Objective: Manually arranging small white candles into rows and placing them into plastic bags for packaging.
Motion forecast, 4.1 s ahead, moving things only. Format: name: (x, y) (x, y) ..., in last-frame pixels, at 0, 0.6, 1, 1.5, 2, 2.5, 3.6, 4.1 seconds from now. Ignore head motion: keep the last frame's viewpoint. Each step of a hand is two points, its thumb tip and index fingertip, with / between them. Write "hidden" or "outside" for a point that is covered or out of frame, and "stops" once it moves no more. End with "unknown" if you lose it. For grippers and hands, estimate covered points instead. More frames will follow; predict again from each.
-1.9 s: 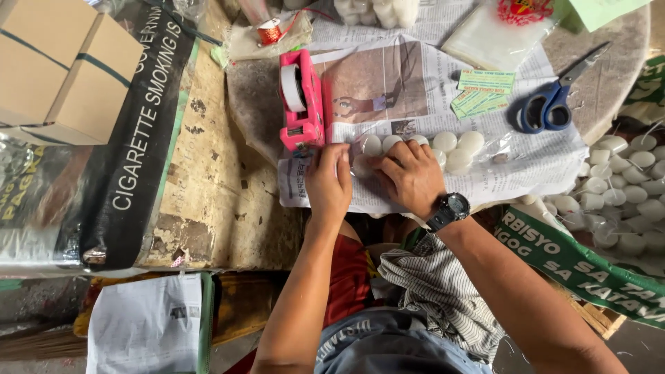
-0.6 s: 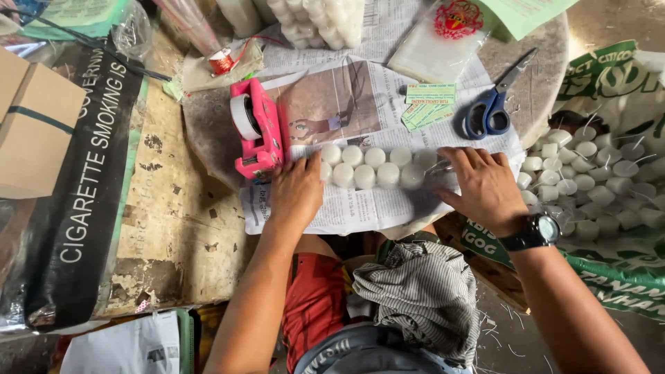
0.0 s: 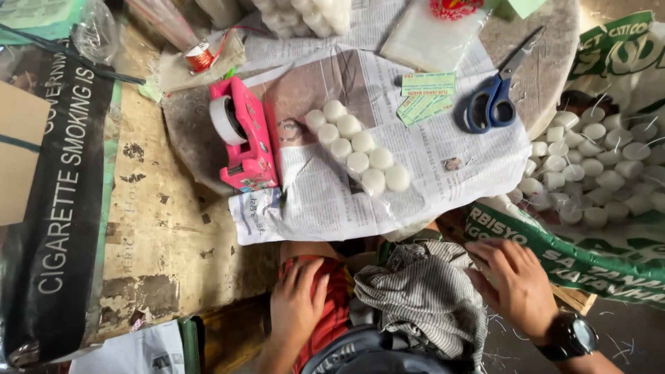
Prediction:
clear plastic bag of white candles: (359, 151) (359, 151) (359, 151) (359, 151) (359, 151) (345, 141) (361, 139) (362, 141)
left hand: (326, 277)/(320, 262) (319, 246)/(313, 227) (227, 165)/(222, 166) (221, 174)/(226, 175) (211, 205)/(212, 208) (326, 175)/(327, 170) (343, 151)/(339, 146) (343, 136)/(334, 135)
right hand: (468, 273)/(472, 244) (409, 222)/(405, 190) (365, 203)/(362, 164) (247, 180)/(248, 165) (274, 190)/(270, 152) (356, 178)/(357, 133) (346, 167)/(356, 117) (355, 170)/(359, 116)

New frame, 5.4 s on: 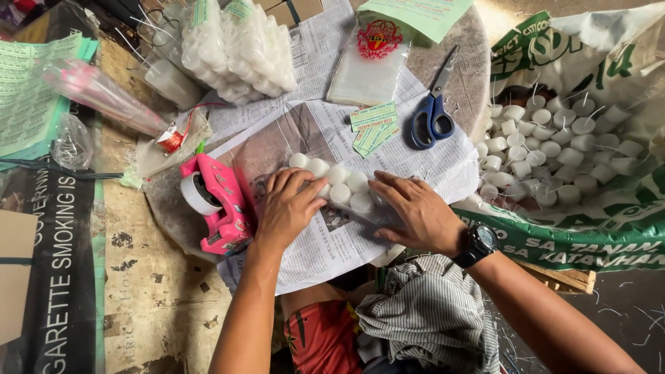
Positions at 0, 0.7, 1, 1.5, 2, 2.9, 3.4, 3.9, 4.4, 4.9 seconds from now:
clear plastic bag of white candles: (341, 187) (333, 195) (333, 195) (333, 196) (322, 207) (316, 207) (317, 207) stops
left hand: (325, 199)/(324, 180) (334, 366)/(315, 340) (321, 372)/outside (389, 270)/(348, 252) (369, 276)/(325, 252) (342, 262)/(314, 250) (343, 258)/(316, 250) (338, 246)/(323, 253) (332, 246)/(324, 252) (333, 249)/(324, 252)
right hand: (373, 235)/(371, 183) (509, 315)/(509, 275) (511, 309)/(499, 296) (394, 235)/(392, 205) (364, 251)/(371, 240) (363, 263)/(369, 256) (352, 269)/(367, 247) (357, 257)/(362, 251) (350, 257)/(357, 251) (354, 262)/(364, 246)

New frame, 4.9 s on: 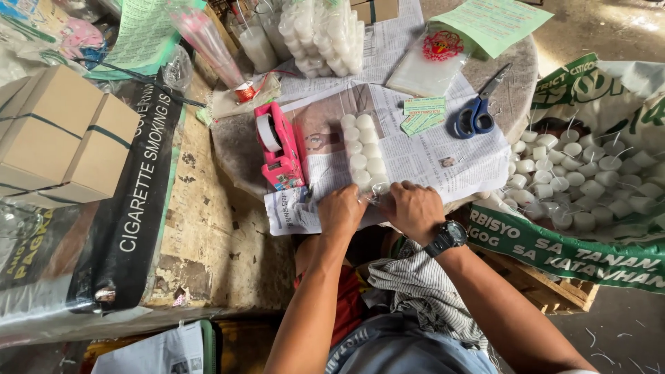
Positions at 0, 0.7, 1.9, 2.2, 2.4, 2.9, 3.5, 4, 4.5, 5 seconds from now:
right hand: (384, 210)/(395, 201) (382, 197)/(389, 196) (383, 194)/(389, 194) (382, 197)/(390, 198) (381, 207)/(400, 187) (382, 192)/(392, 192) (383, 205)/(392, 200) (378, 205)/(383, 201) (378, 207)/(382, 203) (389, 222)/(394, 188)

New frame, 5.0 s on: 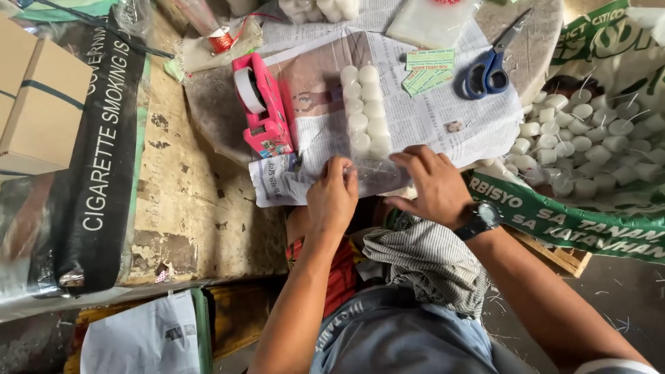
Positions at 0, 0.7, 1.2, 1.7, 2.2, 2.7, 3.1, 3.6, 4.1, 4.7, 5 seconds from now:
left hand: (354, 174)/(348, 167) (345, 183)/(348, 177) (347, 170)/(355, 152) (356, 162)/(357, 162) (351, 159)/(354, 155) (366, 156)/(368, 147) (370, 153)/(369, 152) (364, 159)/(367, 158) (369, 169)/(365, 158) (365, 163)/(363, 166) (367, 163)/(366, 161)
right hand: (387, 197)/(394, 159) (389, 162)/(379, 151) (389, 182)/(390, 162) (377, 169)/(376, 159) (369, 173)/(376, 155) (380, 163)/(381, 162) (391, 164)/(392, 140) (396, 154)/(390, 150) (391, 162)/(389, 146) (387, 151)/(384, 149) (389, 157)/(387, 147)

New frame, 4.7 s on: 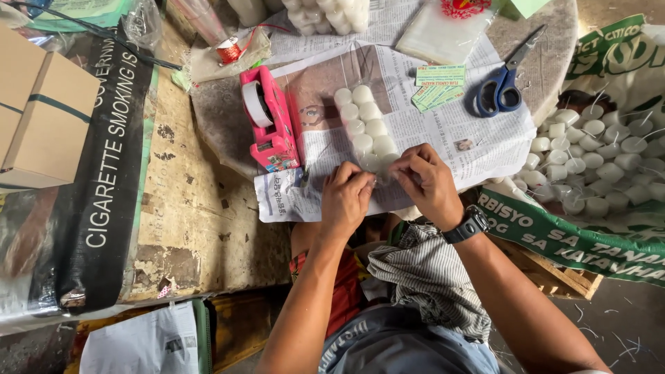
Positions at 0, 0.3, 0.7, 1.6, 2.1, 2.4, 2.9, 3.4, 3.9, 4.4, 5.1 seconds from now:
left hand: (372, 181)/(370, 184) (374, 181)/(373, 178) (374, 180)/(372, 178) (380, 176)/(375, 176) (376, 173)/(378, 161) (380, 174)/(380, 167) (383, 176)/(380, 175) (380, 182)/(379, 175) (380, 175)/(374, 177) (374, 186)/(370, 169) (374, 178)/(375, 177)
right hand: (395, 172)/(393, 169) (398, 176)/(395, 166) (389, 178)/(390, 160) (395, 177)/(393, 166) (391, 170)/(391, 155) (388, 168)/(392, 153) (394, 173)/(393, 166) (386, 178)/(388, 173) stops

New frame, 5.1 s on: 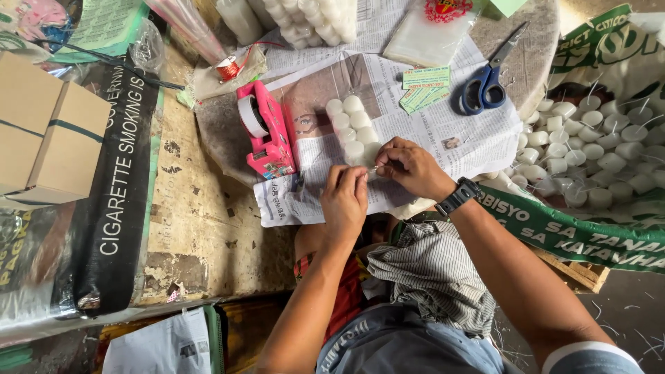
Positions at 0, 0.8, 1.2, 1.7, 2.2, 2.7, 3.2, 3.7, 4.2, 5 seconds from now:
left hand: (363, 175)/(364, 174) (372, 176)/(368, 177) (369, 169)/(363, 173) (367, 170)/(360, 167) (306, 170)/(311, 172) (265, 135)/(261, 144) (247, 155)/(257, 154) (276, 163)/(278, 166) (349, 183)/(357, 182) (374, 175)/(378, 166)

